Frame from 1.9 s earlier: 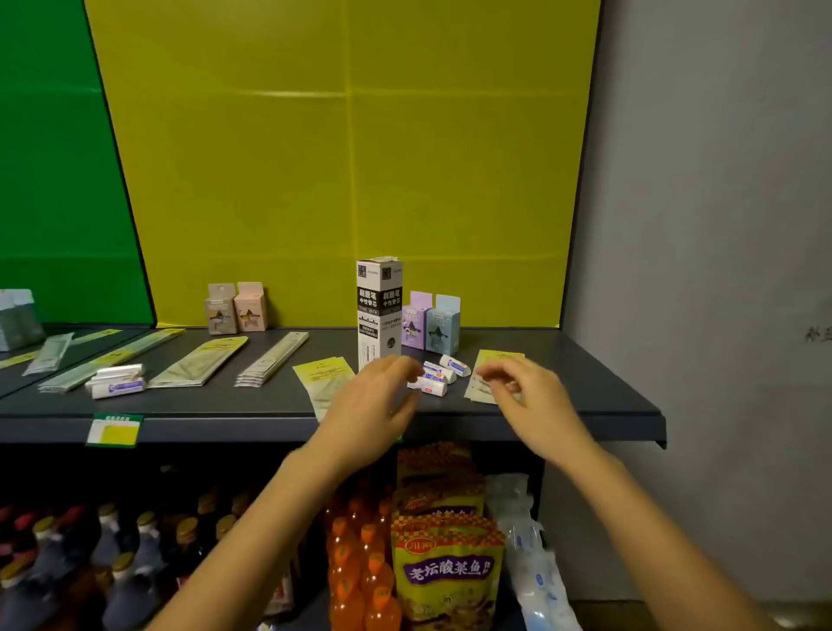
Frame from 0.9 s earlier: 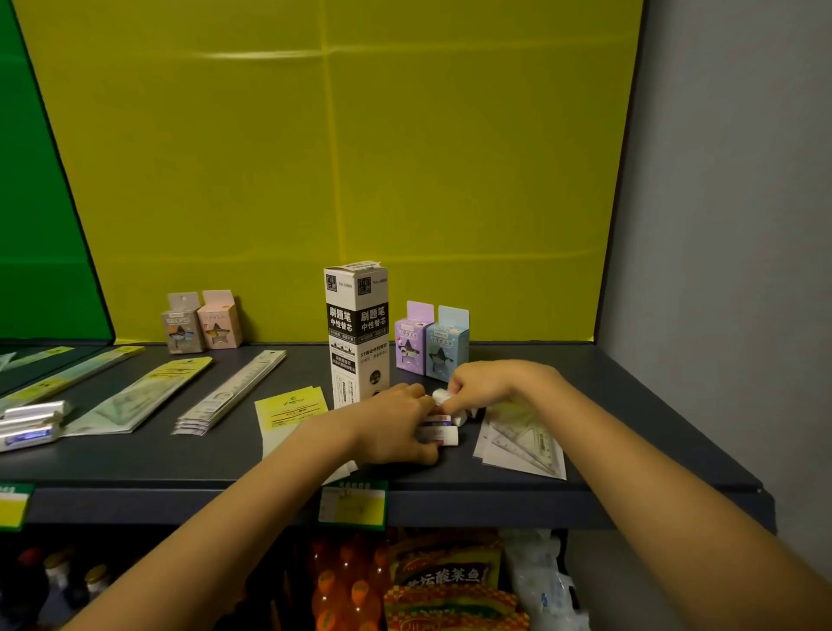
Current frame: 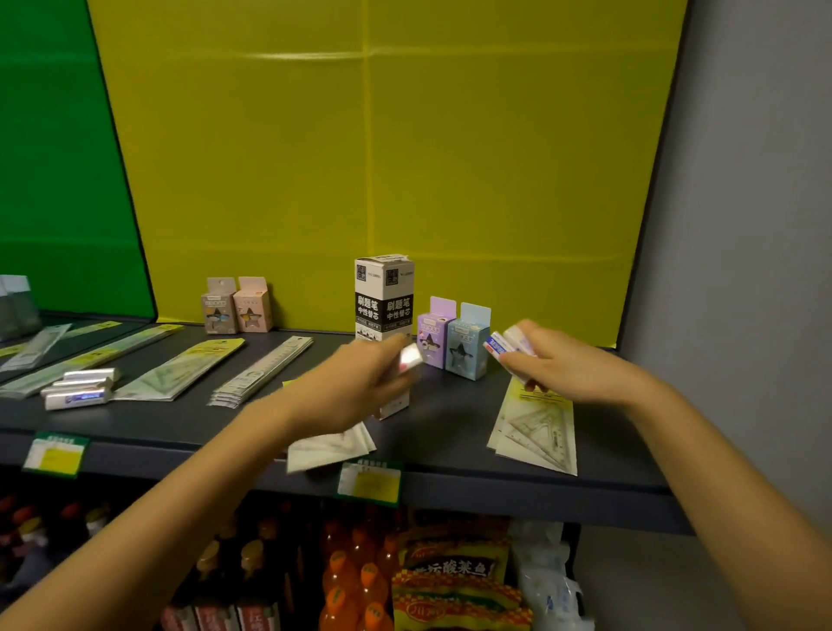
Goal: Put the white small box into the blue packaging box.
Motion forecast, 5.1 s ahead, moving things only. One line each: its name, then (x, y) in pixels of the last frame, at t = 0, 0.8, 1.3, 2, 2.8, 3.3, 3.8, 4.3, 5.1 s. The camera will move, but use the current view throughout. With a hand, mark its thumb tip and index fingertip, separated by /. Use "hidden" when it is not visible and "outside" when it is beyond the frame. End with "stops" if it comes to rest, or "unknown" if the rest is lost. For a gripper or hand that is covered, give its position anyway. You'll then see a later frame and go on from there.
white erasers with blue print (bunch): (410, 356) outside outside outside outside outside outside outside outside
white erasers with blue print (bunch): (508, 345) (12, 412) outside outside outside outside outside outside outside
left hand: (424, 369)/(416, 367) outside outside outside outside outside outside outside outside
right hand: (493, 353)/(504, 356) outside/(21, 418) outside outside outside outside outside outside outside

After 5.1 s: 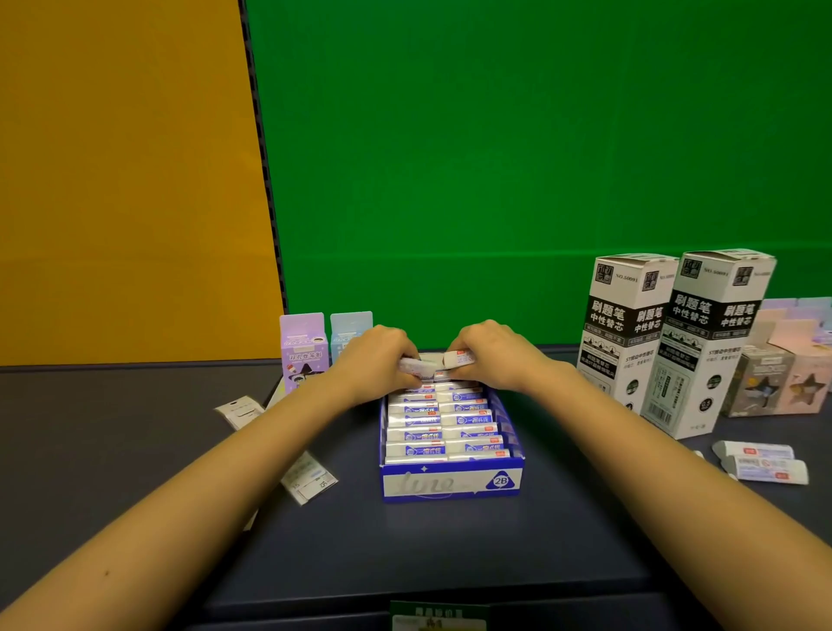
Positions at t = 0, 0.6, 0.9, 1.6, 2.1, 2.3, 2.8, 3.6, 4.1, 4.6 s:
white erasers with blue print (bunch): (417, 367) (414, 365) (403, 350) (407, 374) (411, 381) (418, 382) stops
white erasers with blue print (bunch): (456, 360) (458, 362) (456, 348) (451, 379) (448, 380) (447, 380) (451, 380) (469, 382) stops
white erasers with blue print (bunch): (718, 480) (718, 480) (718, 480) (718, 480) (718, 480) (718, 480) (718, 480) (704, 483) (688, 466) (653, 448)
white erasers with blue print (bunch): (762, 462) (762, 462) (762, 462) (762, 462) (762, 462) (762, 462) (762, 462) (747, 459) (747, 455) (734, 453)
left hand: (424, 377)/(412, 366) (429, 377)/(410, 370) (426, 361)/(393, 364) (423, 375)/(417, 360) (428, 383)/(420, 364) (427, 379)/(418, 364) (429, 376)/(423, 367) (758, 516)/(677, 450) (734, 497)/(685, 458) (703, 473)/(655, 455)
right hand: (444, 371)/(446, 362) (447, 370)/(447, 364) (431, 361)/(447, 358) (455, 385)/(445, 372) (459, 378)/(450, 376) (460, 377)/(451, 375) (462, 373)/(451, 368) (757, 469)/(720, 416) (753, 478)/(742, 452) (739, 476)/(736, 457)

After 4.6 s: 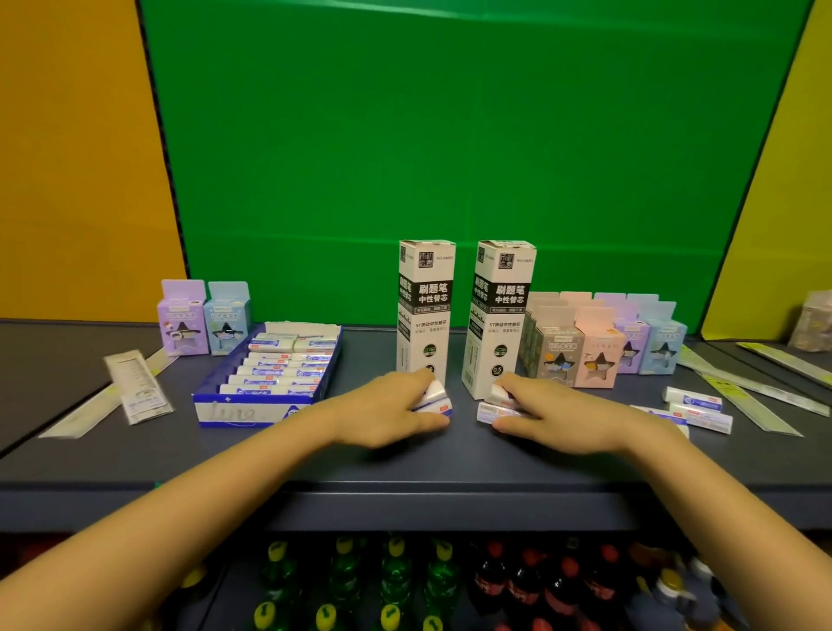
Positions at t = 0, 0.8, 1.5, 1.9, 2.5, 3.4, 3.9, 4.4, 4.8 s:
white erasers with blue print (bunch): (434, 399) (217, 330) (252, 326) (266, 339) (271, 341) (256, 338) (258, 347) (273, 359) (273, 360)
white erasers with blue print (bunch): (498, 406) (313, 332) (318, 347) (324, 342) (325, 343) (310, 359) stops
left hand: (452, 415)/(432, 404) (242, 336)/(220, 342) (268, 348)/(260, 339) (278, 353)/(274, 341) (277, 351)/(275, 343) (249, 336)/(261, 324) (259, 345)/(263, 334) (269, 354)/(276, 345) (265, 352)/(276, 348)
right hand: (485, 421)/(495, 408) (287, 340)/(298, 338) (302, 352)/(299, 338) (300, 351)/(302, 336) (304, 352)/(304, 336) (295, 360)/(297, 346) (304, 358)/(299, 355) (306, 357)/(299, 353) (297, 357)/(295, 357)

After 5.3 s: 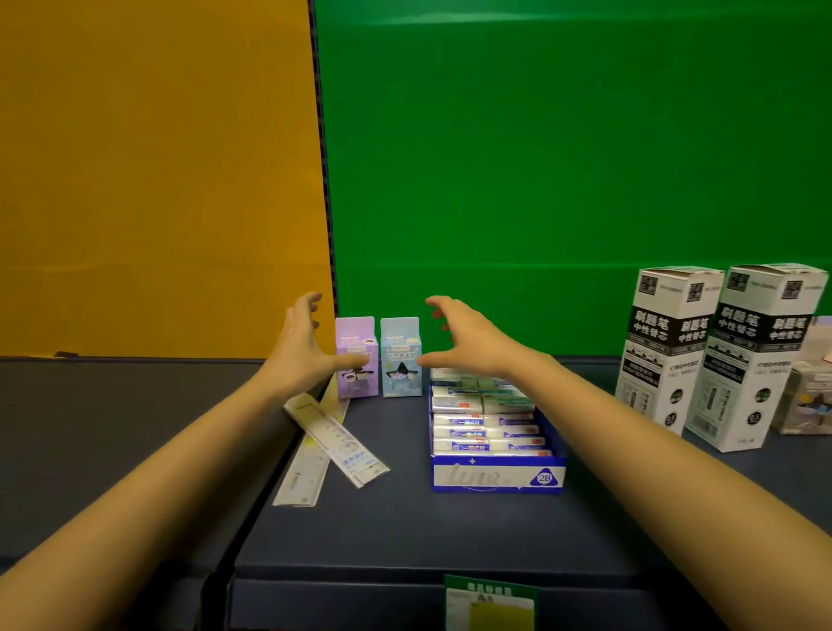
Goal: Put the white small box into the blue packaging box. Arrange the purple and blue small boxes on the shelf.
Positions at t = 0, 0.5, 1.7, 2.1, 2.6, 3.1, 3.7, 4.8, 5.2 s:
small purple box with star window: (356, 358) (352, 350) outside outside outside outside outside outside outside
small blue box with star window: (400, 358) (389, 348) outside outside outside outside outside outside outside
left hand: (367, 355)/(324, 291) (359, 365)/(365, 333) outside outside outside outside outside outside outside
right hand: (416, 359)/(424, 301) (396, 355)/(405, 329) outside outside outside outside outside outside outside

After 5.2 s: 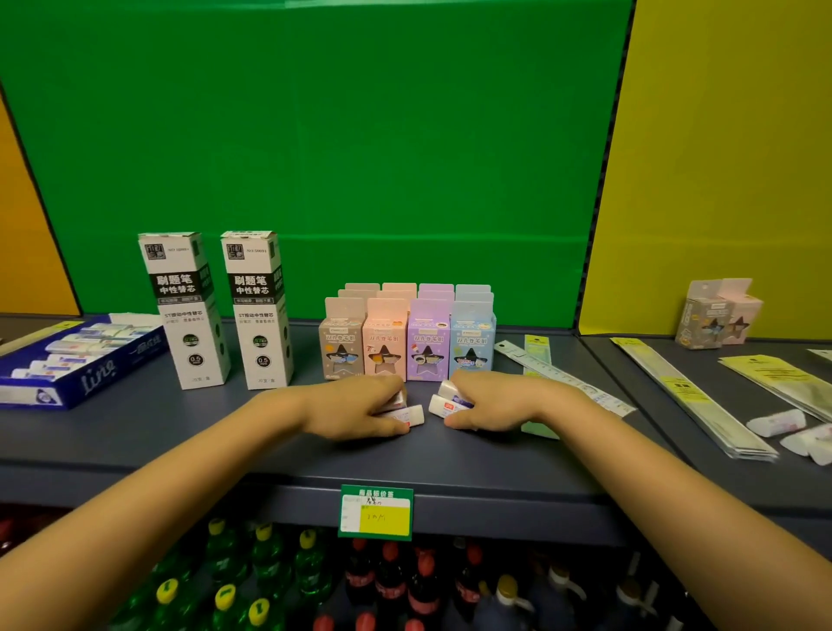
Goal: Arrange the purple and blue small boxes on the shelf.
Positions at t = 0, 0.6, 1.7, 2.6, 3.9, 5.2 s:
white erasers with blue print (bunch): (402, 410) (181, 393) outside (32, 338) (4, 314) (37, 360)
white erasers with blue print (bunch): (450, 399) (367, 370) (49, 334) (86, 331) (74, 340) (59, 360)
left hand: (412, 422)/(392, 407) (215, 397)/(199, 392) outside (37, 357)/(50, 342) (12, 308)/(10, 327) (31, 362)/(56, 355)
right hand: (442, 418)/(459, 403) (349, 391)/(365, 375) (21, 343)/(57, 335) (65, 341)/(87, 329) (68, 332)/(83, 326) (73, 361)/(69, 360)

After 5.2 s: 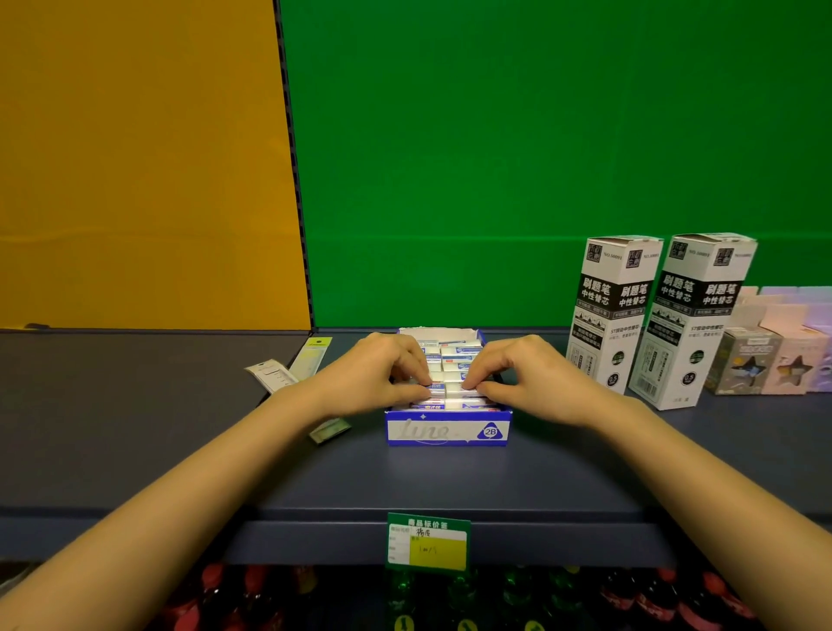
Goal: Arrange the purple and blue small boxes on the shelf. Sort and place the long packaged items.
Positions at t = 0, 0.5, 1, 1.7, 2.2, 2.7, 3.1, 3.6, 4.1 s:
white erasers with blue print (bunch): (429, 388) (414, 379) hidden hidden hidden hidden hidden hidden hidden
long packaged ruler with yellow label: (307, 360) (307, 360) (288, 396) (279, 407) (294, 321) (436, 318) (688, 405) outside outside
ruler in white packet: (289, 390) (289, 390) (293, 401) (305, 364) (415, 330) (685, 388) outside outside outside
left hand: (430, 391)/(436, 381) (393, 363)/(404, 359) (301, 415)/(253, 420) (282, 415)/(260, 409) (271, 341)/(292, 338) (423, 353)/(443, 353) (761, 481)/(776, 477) outside outside
right hand: (477, 387)/(461, 386) (448, 365)/(434, 366) (291, 389)/(332, 398) (288, 374)/(315, 367) (396, 324)/(401, 337) (664, 374)/(632, 362) outside outside outside

